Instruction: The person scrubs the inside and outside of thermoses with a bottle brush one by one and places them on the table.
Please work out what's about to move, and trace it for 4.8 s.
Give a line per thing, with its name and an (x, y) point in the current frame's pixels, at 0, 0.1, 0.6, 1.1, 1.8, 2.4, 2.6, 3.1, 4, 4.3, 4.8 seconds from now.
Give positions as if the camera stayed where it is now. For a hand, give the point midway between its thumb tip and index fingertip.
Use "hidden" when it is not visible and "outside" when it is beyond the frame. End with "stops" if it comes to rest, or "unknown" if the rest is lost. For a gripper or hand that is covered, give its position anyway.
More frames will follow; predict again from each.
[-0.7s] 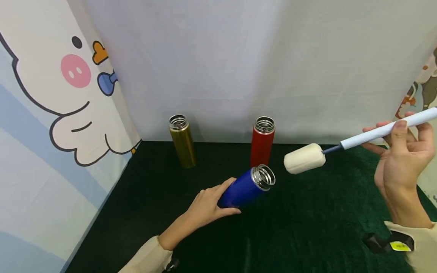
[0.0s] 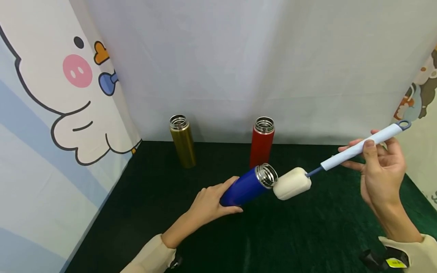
blue thermos: (248, 187) (248, 186) (245, 185) (247, 188) (248, 187) (250, 190) (249, 189) (249, 183) (241, 183) (239, 183) (248, 194)
bottle brush with white sponge head: (338, 159) (338, 159) (331, 158) (334, 144) (336, 162) (341, 149) (346, 159) (343, 159) (292, 183) (293, 191) (287, 166)
left hand: (237, 189) (236, 189) (235, 188) (236, 190) (238, 190) (239, 191) (238, 190) (240, 187) (235, 179) (235, 182) (238, 186)
right hand: (355, 136) (355, 135) (349, 132) (359, 130) (358, 135) (361, 133) (364, 137) (365, 139) (306, 170) (304, 176) (299, 163)

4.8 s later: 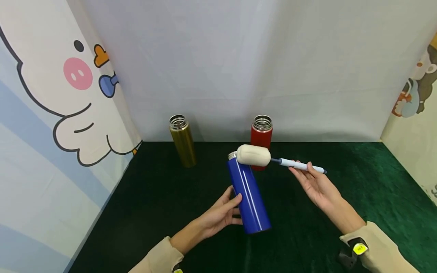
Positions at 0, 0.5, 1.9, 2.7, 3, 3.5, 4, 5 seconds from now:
blue thermos: (248, 192) (242, 189) (236, 183) (246, 190) (246, 189) (235, 182) (245, 194) (239, 183)
bottle brush with white sponge head: (285, 163) (289, 183) (291, 191) (286, 167) (283, 165) (288, 191) (283, 170) (286, 194)
left hand: (238, 184) (236, 183) (231, 176) (238, 182) (235, 181) (229, 177) (237, 185) (230, 177)
right hand: (298, 160) (301, 172) (300, 177) (296, 165) (292, 166) (295, 177) (291, 166) (293, 179)

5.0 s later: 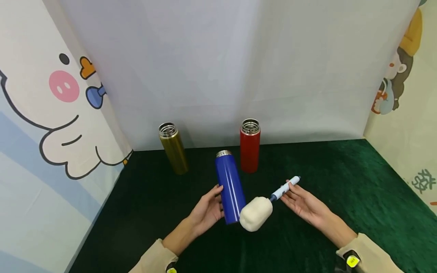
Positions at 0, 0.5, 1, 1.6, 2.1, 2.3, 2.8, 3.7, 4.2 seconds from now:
blue thermos: (231, 187) (240, 197) (231, 192) (237, 196) (240, 199) (236, 193) (241, 194) (237, 195) (236, 195)
bottle brush with white sponge head: (277, 194) (270, 167) (278, 186) (272, 175) (275, 172) (278, 186) (272, 173) (275, 182) (277, 175)
left hand: (222, 181) (231, 189) (224, 184) (228, 189) (229, 189) (226, 184) (232, 188) (229, 187) (225, 186)
right hand: (282, 179) (279, 162) (282, 173) (277, 166) (280, 167) (280, 173) (277, 166) (276, 169) (281, 170)

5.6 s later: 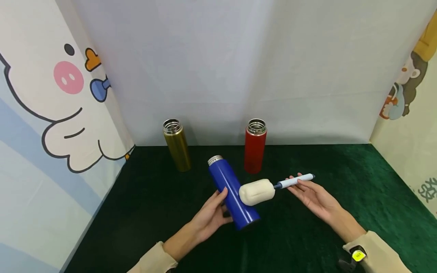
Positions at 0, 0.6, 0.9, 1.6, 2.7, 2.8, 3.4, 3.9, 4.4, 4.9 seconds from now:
blue thermos: (233, 192) (240, 198) (233, 190) (243, 201) (242, 198) (241, 197) (230, 187) (240, 197) (229, 187) (240, 194)
bottle brush with white sponge head: (283, 184) (278, 161) (285, 174) (279, 164) (275, 161) (275, 164) (286, 189) (274, 167) (284, 191) (276, 172)
left hand: (226, 183) (230, 188) (223, 182) (234, 188) (234, 189) (233, 189) (222, 179) (230, 187) (223, 178) (230, 185)
right hand: (292, 173) (288, 161) (296, 167) (286, 163) (284, 159) (282, 161) (287, 179) (281, 166) (287, 180) (281, 166)

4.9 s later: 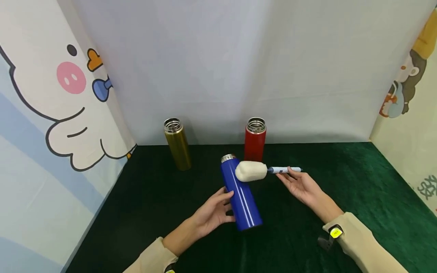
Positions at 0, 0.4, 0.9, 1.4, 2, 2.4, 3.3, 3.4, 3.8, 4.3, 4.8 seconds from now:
blue thermos: (240, 192) (232, 190) (238, 192) (229, 185) (234, 188) (239, 188) (230, 175) (228, 174) (223, 175) (227, 176) (222, 178)
bottle brush with white sponge head: (276, 170) (275, 184) (274, 169) (278, 174) (277, 172) (276, 165) (288, 185) (287, 186) (290, 185) (282, 190) (273, 195)
left hand: (230, 183) (224, 180) (228, 184) (220, 178) (226, 182) (227, 181) (220, 169) (219, 168) (215, 170) (217, 171) (213, 173)
right hand: (281, 164) (277, 172) (279, 165) (285, 168) (283, 165) (283, 163) (293, 168) (292, 168) (295, 169) (287, 173) (279, 177)

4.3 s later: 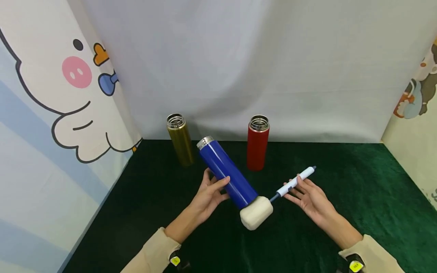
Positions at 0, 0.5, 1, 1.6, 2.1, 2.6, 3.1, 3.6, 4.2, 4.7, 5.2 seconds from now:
blue thermos: (227, 174) (221, 176) (216, 164) (217, 141) stops
bottle brush with white sponge head: (284, 190) (274, 195) (290, 189) (295, 187) (305, 185) (316, 185) (318, 180) (320, 154) (286, 122) (245, 134) (244, 163)
red thermos: (257, 143) (257, 143) (257, 143) (257, 143) (257, 143) (257, 143) (249, 155) (243, 185) stops
left hand: (218, 169) (214, 170) (212, 158) (215, 142) (214, 148) (246, 146) (242, 157) (236, 184) stops
right hand: (290, 173) (281, 177) (296, 174) (300, 176) (310, 175) (323, 175) (325, 172) (330, 147) (295, 100) (240, 121) (240, 147)

